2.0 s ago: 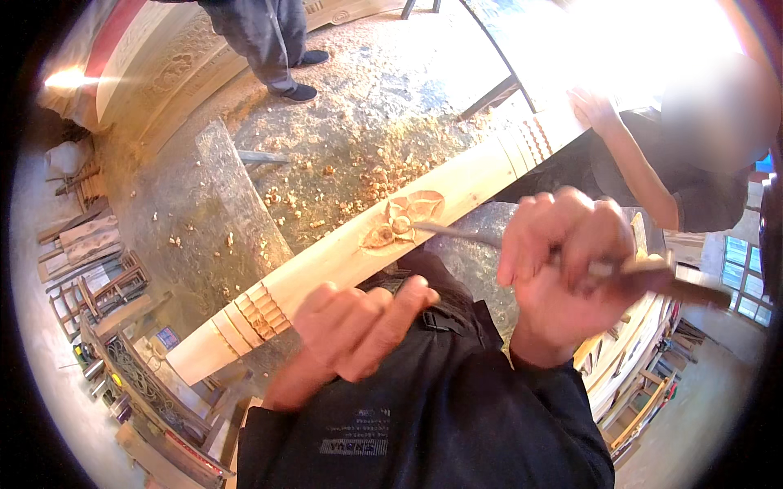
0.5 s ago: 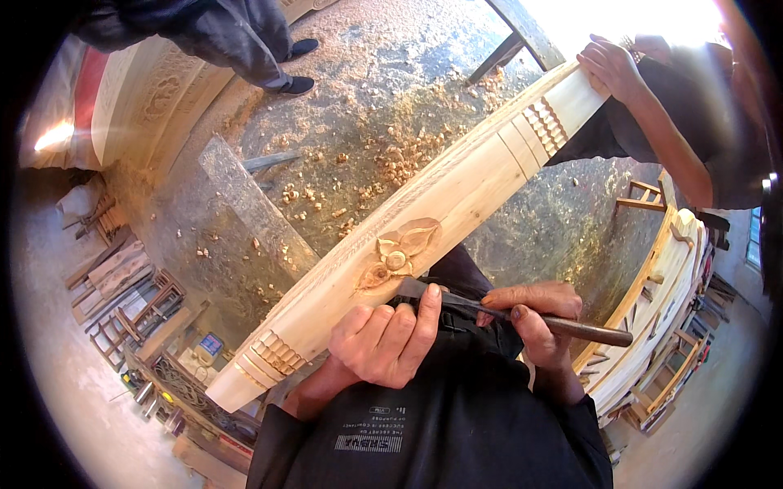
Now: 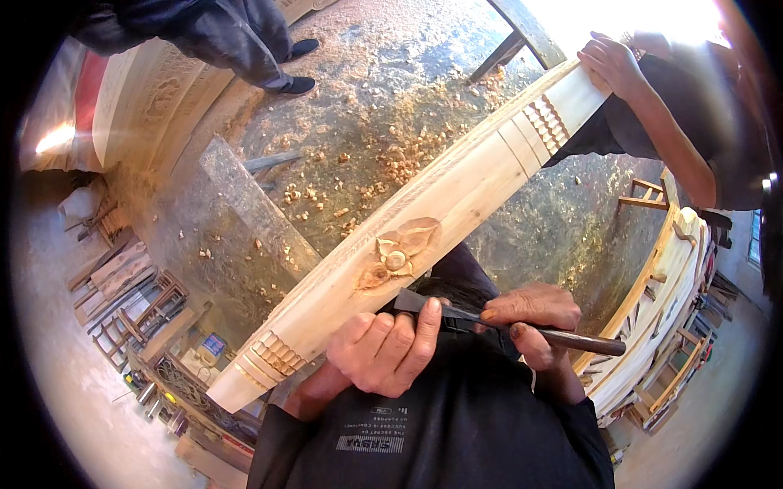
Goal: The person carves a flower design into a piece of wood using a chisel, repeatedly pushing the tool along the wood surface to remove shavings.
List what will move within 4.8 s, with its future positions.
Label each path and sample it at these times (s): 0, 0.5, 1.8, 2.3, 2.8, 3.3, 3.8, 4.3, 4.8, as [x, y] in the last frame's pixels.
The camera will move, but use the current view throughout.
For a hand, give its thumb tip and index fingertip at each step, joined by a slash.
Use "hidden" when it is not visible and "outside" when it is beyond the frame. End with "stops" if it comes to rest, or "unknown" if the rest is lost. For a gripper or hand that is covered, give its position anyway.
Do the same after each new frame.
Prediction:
left hand: [424, 314]/[431, 300] [421, 308]/[426, 292] [423, 304]/[422, 291] [423, 296]/[420, 285] [426, 294]/[420, 285] [428, 296]/[422, 290] [426, 293]/[419, 284] [423, 293]/[418, 286] [424, 305]/[421, 306]
right hand: [511, 326]/[487, 313] [501, 326]/[484, 310] [499, 329]/[482, 310] [500, 323]/[483, 307] [498, 319]/[481, 305] [501, 329]/[482, 307] [497, 324]/[482, 306] [497, 318]/[481, 302] [500, 329]/[482, 316]

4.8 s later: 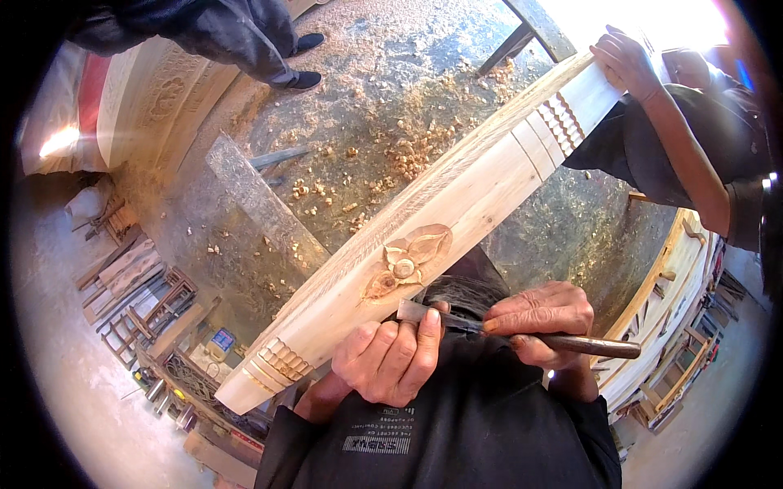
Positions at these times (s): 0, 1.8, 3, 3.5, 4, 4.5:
wooden-handled metal chisel: [516, 333] [545, 335] [514, 329] [516, 330] [514, 331] [523, 332]
left hand: [434, 311]/[430, 313] [433, 318]/[428, 317] [425, 320]/[436, 301] [427, 320]/[436, 304] [433, 318]/[462, 292] [445, 315]/[460, 292]
right hand: [510, 337]/[493, 324] [562, 341]/[536, 324] [508, 332]/[492, 314] [507, 336]/[488, 315] [508, 346]/[506, 321] [520, 338]/[506, 314]

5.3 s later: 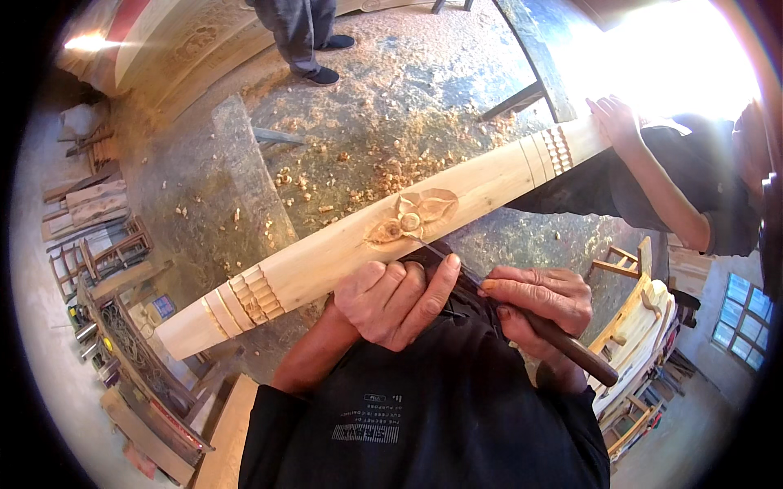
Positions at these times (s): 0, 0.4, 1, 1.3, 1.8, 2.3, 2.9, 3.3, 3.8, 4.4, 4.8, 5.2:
wooden-handled metal chisel: [508, 306] [518, 289] [511, 330] [502, 327] [495, 321] [499, 306] [501, 313] [503, 301] [501, 319] [496, 343] [512, 323] [533, 286]
left hand: [430, 278]/[450, 256] [428, 276]/[445, 247] [429, 303]/[455, 283] [430, 300]/[459, 282] [429, 296]/[453, 279] [426, 287]/[446, 268] [429, 289]/[444, 272] [431, 283]/[443, 266] [430, 296]/[444, 281] [423, 305]/[441, 283] [429, 290]/[455, 270] [449, 290]/[465, 267]
right hand: [500, 306]/[491, 285] [507, 292]/[490, 272] [490, 338]/[485, 313] [491, 341]/[496, 307] [487, 330]/[486, 305] [489, 310]/[483, 288] [488, 315]/[483, 293] [488, 302]/[481, 281] [482, 329]/[484, 304] [450, 358]/[476, 313] [470, 343]/[494, 303] [506, 288]/[491, 263]

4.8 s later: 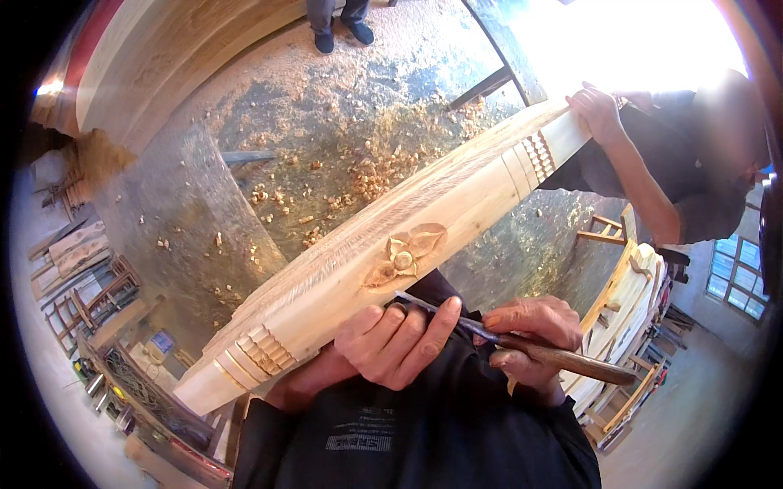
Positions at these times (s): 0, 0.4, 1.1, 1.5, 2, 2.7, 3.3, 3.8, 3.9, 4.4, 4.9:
wooden-handled metal chisel: [509, 341] [526, 305] [526, 262] [523, 261] [521, 258] [520, 258] [520, 256] [520, 256] [520, 255] [493, 233] [567, 278]
left hand: [426, 317]/[450, 298] [446, 315]/[460, 297] [457, 258]/[470, 250] [454, 257]/[468, 247] [451, 261]/[464, 247] [449, 259]/[463, 249] [448, 257]/[466, 251] [448, 258]/[465, 245] [448, 258]/[465, 245] [442, 252]/[468, 244] [506, 305]/[500, 298]
right hand: [473, 365]/[491, 324] [500, 309]/[484, 291] [489, 269]/[487, 260] [500, 265]/[483, 259] [496, 262]/[475, 256] [492, 262]/[470, 258] [488, 258]/[471, 256] [488, 261]/[468, 259] [486, 259]/[468, 260] [469, 253]/[452, 252] [507, 293]/[488, 301]

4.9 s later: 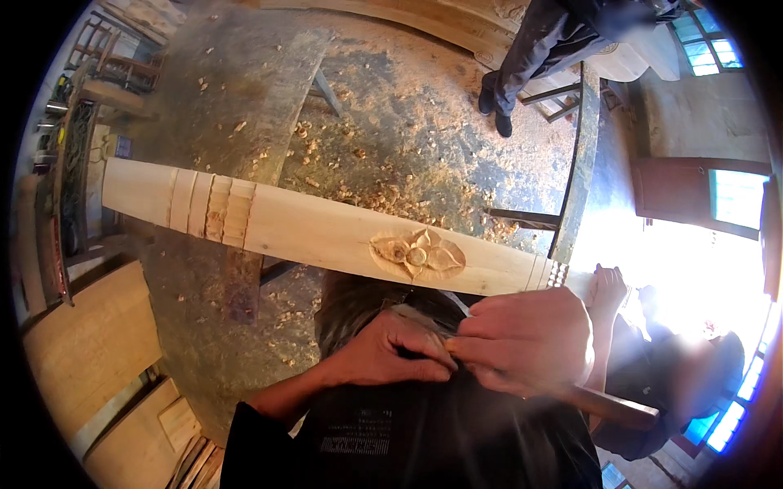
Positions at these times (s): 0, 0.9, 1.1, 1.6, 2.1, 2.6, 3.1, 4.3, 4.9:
wooden-handled metal chisel: [532, 374] [474, 362] [469, 356] [475, 355] [496, 345] [499, 336] [494, 347] [420, 360] [425, 361]
left hand: [445, 372]/[444, 363] [390, 314]/[415, 305] [387, 308]/[410, 298] [371, 294]/[381, 275] [400, 288]/[393, 264] [412, 313]/[395, 286] [418, 300]/[409, 278] [389, 298]/[422, 283] [401, 298]/[425, 280]
right hand: [471, 356]/[454, 348] [450, 350]/[442, 333] [445, 345]/[437, 329] [456, 352]/[448, 326] [490, 347]/[484, 320] [493, 343]/[486, 311] [487, 348]/[483, 318] [402, 354]/[422, 331] [408, 349]/[430, 328]

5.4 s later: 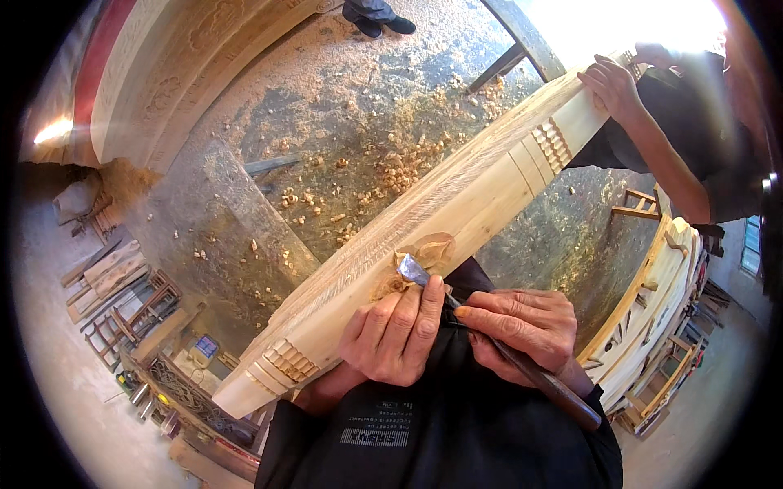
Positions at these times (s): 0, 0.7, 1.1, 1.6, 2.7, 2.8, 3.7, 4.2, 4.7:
wooden-handled metal chisel: [489, 335] [485, 332] [484, 329] [484, 328] [486, 331] [485, 331] [514, 315] [521, 343] [536, 364]
left hand: [433, 298]/[433, 275] [430, 298]/[431, 276] [431, 298]/[432, 274] [431, 298]/[433, 272] [428, 302]/[434, 276] [428, 302]/[434, 276] [450, 341]/[459, 329] [442, 340]/[468, 321] [444, 335]/[462, 321]
right hand: [470, 328]/[466, 311] [466, 325]/[463, 311] [466, 323]/[464, 309] [466, 322]/[463, 308] [468, 325]/[464, 308] [467, 325]/[463, 308] [507, 326]/[503, 297] [529, 354]/[506, 329] [548, 356]/[520, 345]

